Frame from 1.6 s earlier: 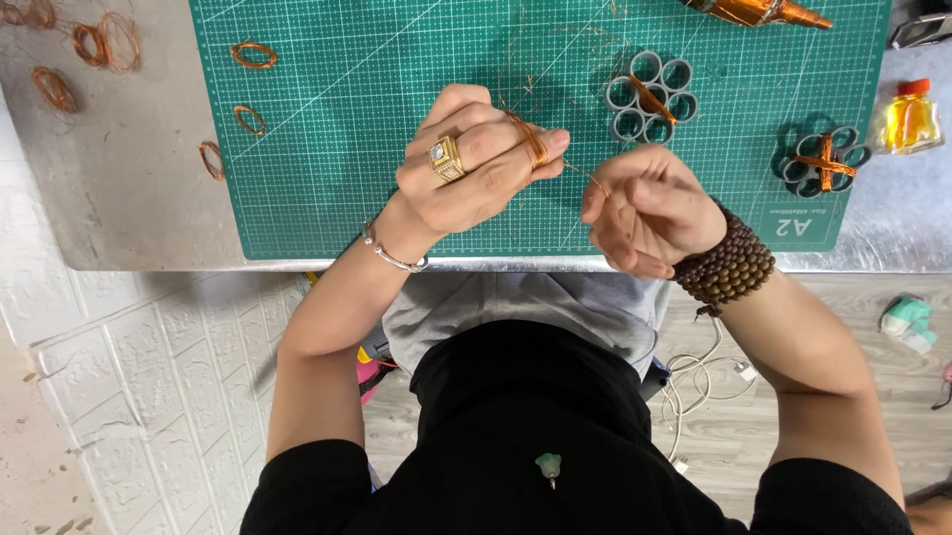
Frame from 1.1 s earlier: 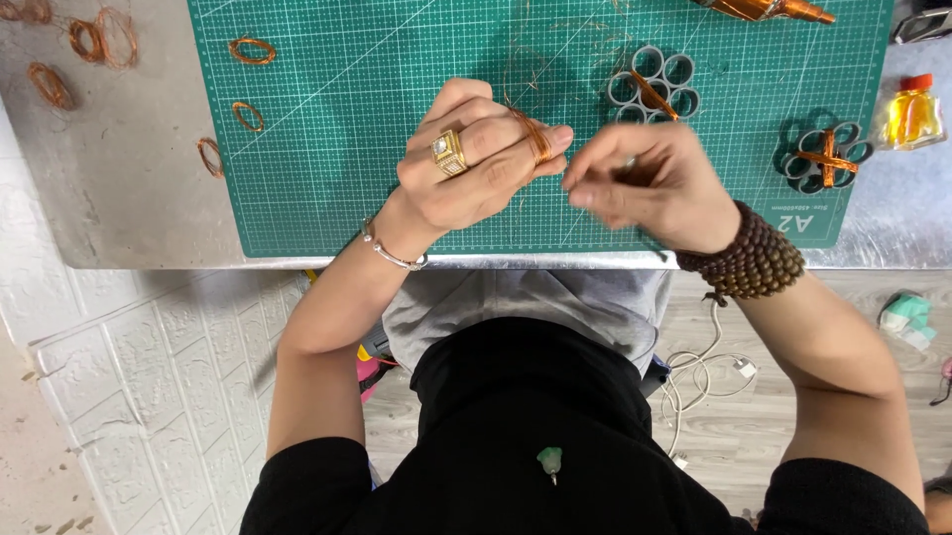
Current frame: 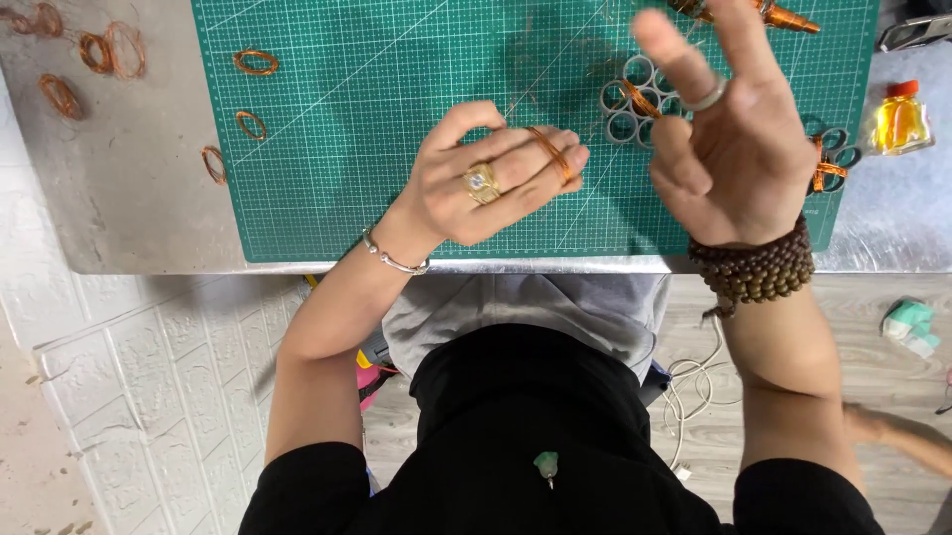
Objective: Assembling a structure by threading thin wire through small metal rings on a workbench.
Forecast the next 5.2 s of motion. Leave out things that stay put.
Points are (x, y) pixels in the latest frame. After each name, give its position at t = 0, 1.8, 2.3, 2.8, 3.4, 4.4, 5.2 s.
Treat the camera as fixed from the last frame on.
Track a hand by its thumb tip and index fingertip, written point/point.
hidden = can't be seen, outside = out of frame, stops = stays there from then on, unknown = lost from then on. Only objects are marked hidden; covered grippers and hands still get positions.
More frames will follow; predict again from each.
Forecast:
thin copper wire coil with loose strand: (553, 153) (516, 105) (491, 114) (482, 142) (427, 32) (450, 70) (489, 120)
left hand: (584, 165)/(582, 157) (522, 122)/(527, 120) (483, 128)/(495, 148) (483, 148)/(488, 187) (453, 67)/outside (460, 102)/(483, 40) (488, 113)/(496, 150)
right hand: (727, 95)/outside (885, 56)/(866, 40) (891, 88)/(869, 81) (849, 76)/(863, 9) (555, 187)/(550, 194) (540, 113)/(541, 104) (583, 72)/(580, 67)

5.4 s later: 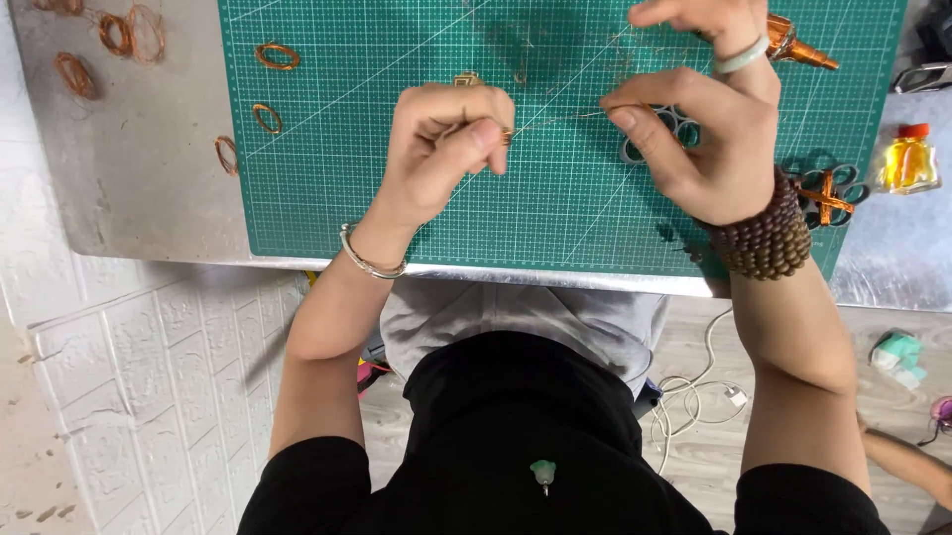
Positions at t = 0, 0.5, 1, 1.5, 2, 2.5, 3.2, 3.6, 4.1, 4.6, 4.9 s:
thin copper wire coil with loose strand: (506, 134) (493, 128) (502, 139) (511, 143) (515, 136) (528, 145) (549, 101) (555, 111) (543, 103) (549, 110) (526, 83)
left hand: (498, 129)/(496, 170) (484, 121)/(487, 162) (502, 129)/(473, 172) (530, 144)/(490, 177) (529, 142)/(489, 176) (546, 158)/(510, 186) (541, 130)/(562, 90) (564, 126)/(562, 114) (558, 118)/(554, 108) (562, 111)/(552, 123) (542, 96)/(541, 92)
right hand: (618, 98)/(610, 98) (642, 108)/(638, 102) (666, 88)/(680, 135) (654, 76)/(678, 133) (693, 55)/(698, 49) (579, 133)/(577, 151) (569, 135)/(582, 133) (579, 142)/(586, 131) (640, 133)/(624, 143) (608, 130)/(603, 124) (551, 196)/(565, 216)

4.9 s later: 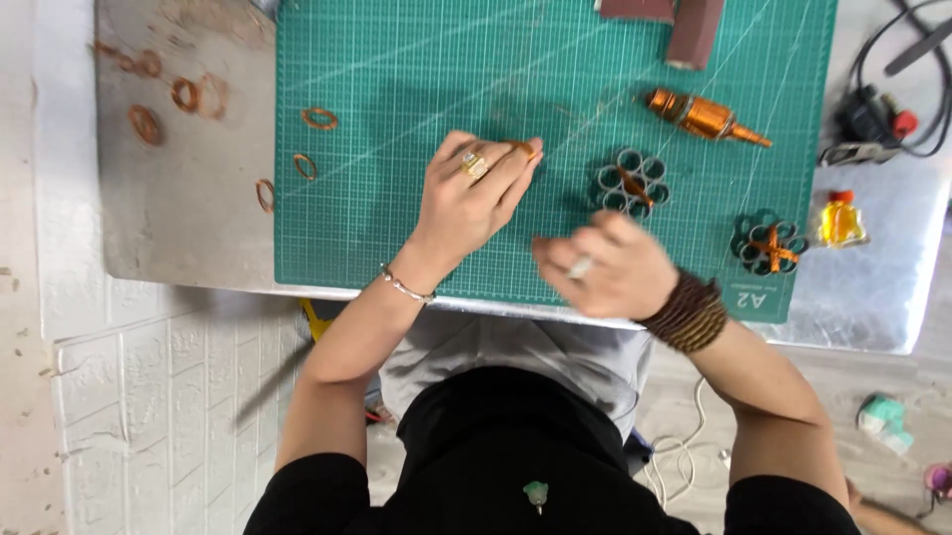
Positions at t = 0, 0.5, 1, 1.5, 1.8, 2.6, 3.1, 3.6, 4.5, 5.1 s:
thin copper wire coil with loose strand: (525, 149) (529, 171) (544, 178) (540, 182) (533, 175) (545, 179) (551, 178) (554, 180) (556, 183) (543, 175)
left hand: (537, 159)/(536, 156) (542, 172)/(541, 183) (554, 188)/(556, 184) (553, 196)/(556, 190) (551, 187)/(554, 174) (551, 195)/(545, 183) (554, 192)/(555, 178) (550, 194)/(559, 183) (561, 196)/(556, 189) (557, 187)/(549, 180)
right hand: (544, 236)/(555, 253) (575, 179)/(563, 203) (562, 184)/(564, 193) (580, 182)/(575, 188) (569, 185)/(572, 186) (562, 197)/(572, 178) (566, 182)/(577, 196) (575, 173)/(570, 199) (571, 202)/(583, 197) (569, 184)/(567, 174)

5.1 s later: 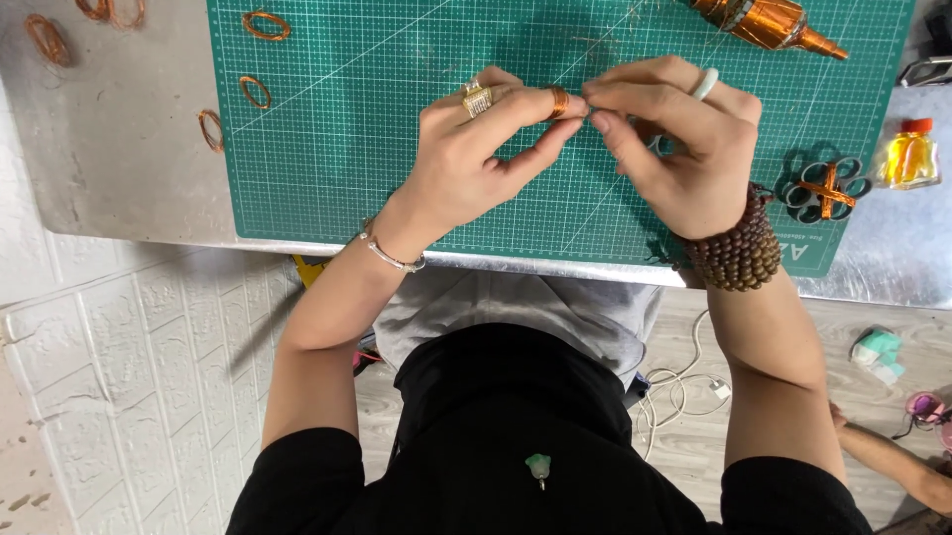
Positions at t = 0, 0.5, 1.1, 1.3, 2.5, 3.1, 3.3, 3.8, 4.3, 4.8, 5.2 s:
thin copper wire coil with loose strand: (559, 103) (560, 97) (565, 108) (574, 110) (481, 85) (481, 82) (486, 82) (454, 20) (519, 68) (491, 92) (449, 21)
left hand: (578, 118)/(568, 109) (573, 114)/(566, 106) (576, 116)/(576, 112) (575, 125)/(585, 117) (493, 79)/(456, 129) (492, 81)/(456, 134) (499, 86)/(458, 139) (486, 55)/outside (535, 84)/(519, 93) (483, 79)/(471, 131) (454, 55)/(469, 35)
right hand: (594, 114)/(592, 101) (591, 118)/(593, 114) (607, 124)/(597, 139) (600, 121)/(601, 130) (666, 72)/(671, 75) (674, 44)/(651, 47) (551, 111)/(557, 84) (545, 99)/(537, 90) (597, 112)/(612, 95) (689, 85)/(699, 49) (606, 87)/(616, 103)

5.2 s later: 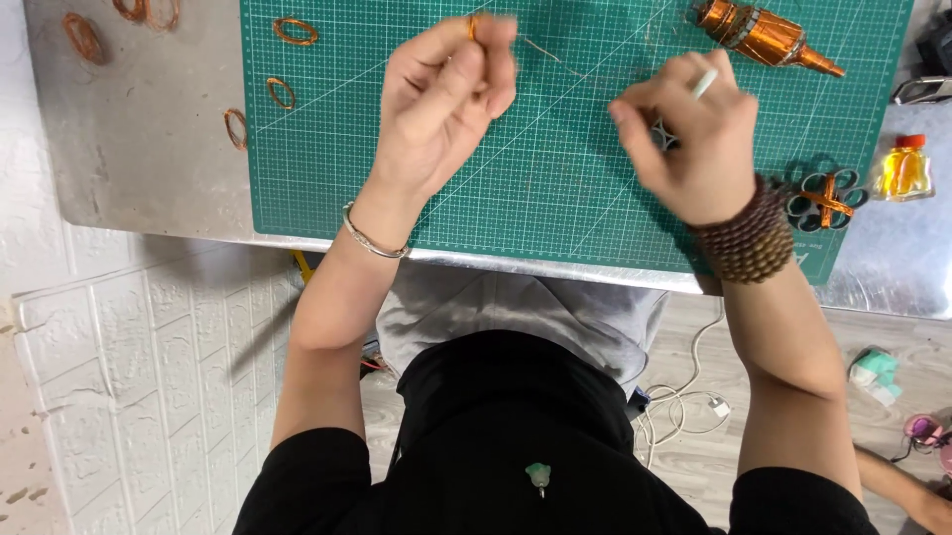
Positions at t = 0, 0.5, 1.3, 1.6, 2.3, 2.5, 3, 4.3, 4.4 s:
thin copper wire coil with loose strand: (474, 28) (562, 55) outside outside outside (611, 11) (566, 35) (527, 11) outside
left hand: (481, 58)/(495, 40) (541, 81)/(576, 47) outside outside outside (601, 52)/(623, 14) (563, 3)/(562, 63) outside/(501, 44) outside/(469, 19)
right hand: (617, 94)/(626, 110) (607, 113)/(611, 115) (667, 7)/outside (590, 87)/(582, 78) (606, 59)/(595, 65) (615, 53)/(614, 54) (652, 26)/(648, 36) (630, 55)/(630, 60) (631, 72)/(626, 55)

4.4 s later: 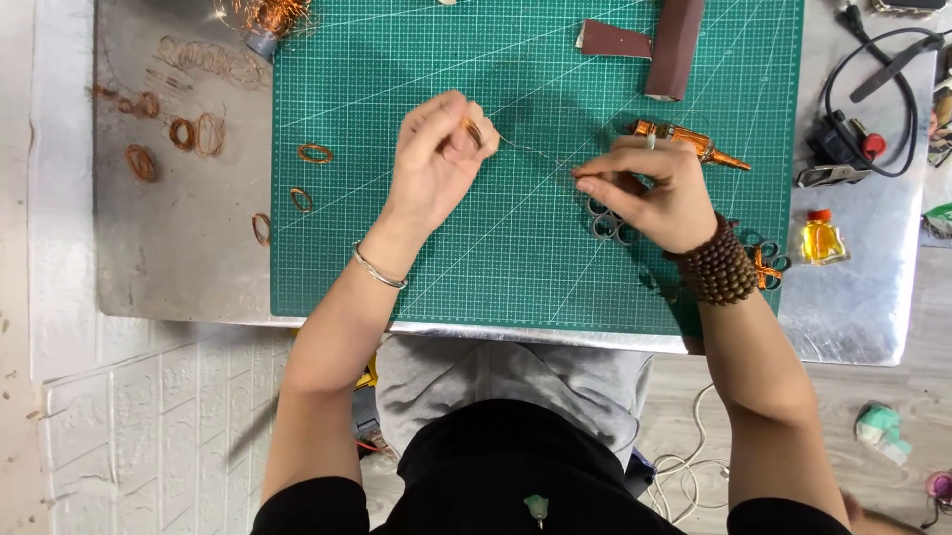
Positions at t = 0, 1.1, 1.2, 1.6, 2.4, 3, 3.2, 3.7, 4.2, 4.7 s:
thin copper wire coil with loose strand: (473, 132) (528, 145) (524, 126) (552, 158) (472, 132) (487, 106) (533, 124) (543, 122) (556, 132) (549, 173)
left hand: (463, 100)/(454, 156) (525, 141)/(550, 144) (532, 143)/(551, 115) (557, 170)/(548, 169) (466, 112)/(451, 152) (480, 116)/(499, 120) (531, 147)/(547, 128) (547, 166)/(555, 97) (550, 174)/(571, 124) (558, 182)/(546, 193)
right hand: (580, 184)/(575, 172) (555, 173)/(544, 168) (548, 178)/(542, 175) (572, 160)/(579, 157) (602, 164)/(598, 157) (591, 167)/(584, 178) (559, 202)/(558, 209) (562, 217)/(561, 218) (565, 216)/(566, 222) (602, 169)/(597, 160)

